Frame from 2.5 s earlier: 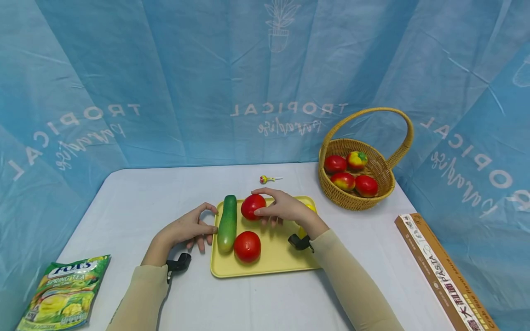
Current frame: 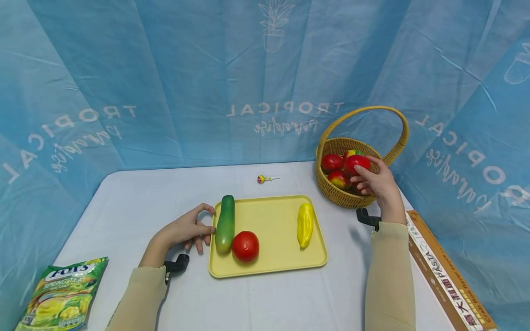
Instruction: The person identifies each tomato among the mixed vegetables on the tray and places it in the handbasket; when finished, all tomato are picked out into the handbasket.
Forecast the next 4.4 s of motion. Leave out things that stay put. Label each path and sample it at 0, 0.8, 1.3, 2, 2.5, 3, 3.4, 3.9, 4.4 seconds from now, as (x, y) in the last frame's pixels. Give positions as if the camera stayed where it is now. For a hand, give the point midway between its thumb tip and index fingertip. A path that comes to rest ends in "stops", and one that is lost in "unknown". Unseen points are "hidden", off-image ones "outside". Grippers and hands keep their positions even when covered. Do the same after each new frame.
right hand: (355, 161) (355, 157) (342, 151) (306, 156) (278, 173) (251, 206) (241, 231) (240, 239) (241, 242)

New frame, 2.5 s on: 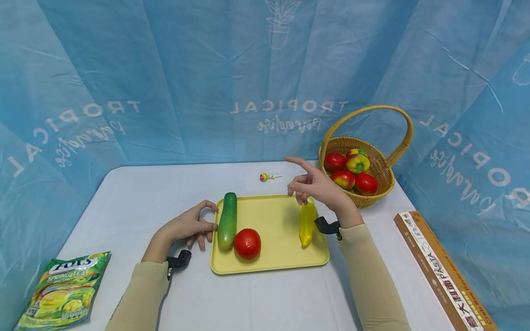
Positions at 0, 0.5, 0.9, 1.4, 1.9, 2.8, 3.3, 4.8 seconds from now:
round red tomato: (248, 244) (248, 244) (248, 244) (248, 244) (247, 244) (251, 239) (261, 223) (349, 162)
right hand: (281, 171) (254, 204) (244, 228) (243, 236) (243, 240) (247, 234) (258, 218) (347, 158)

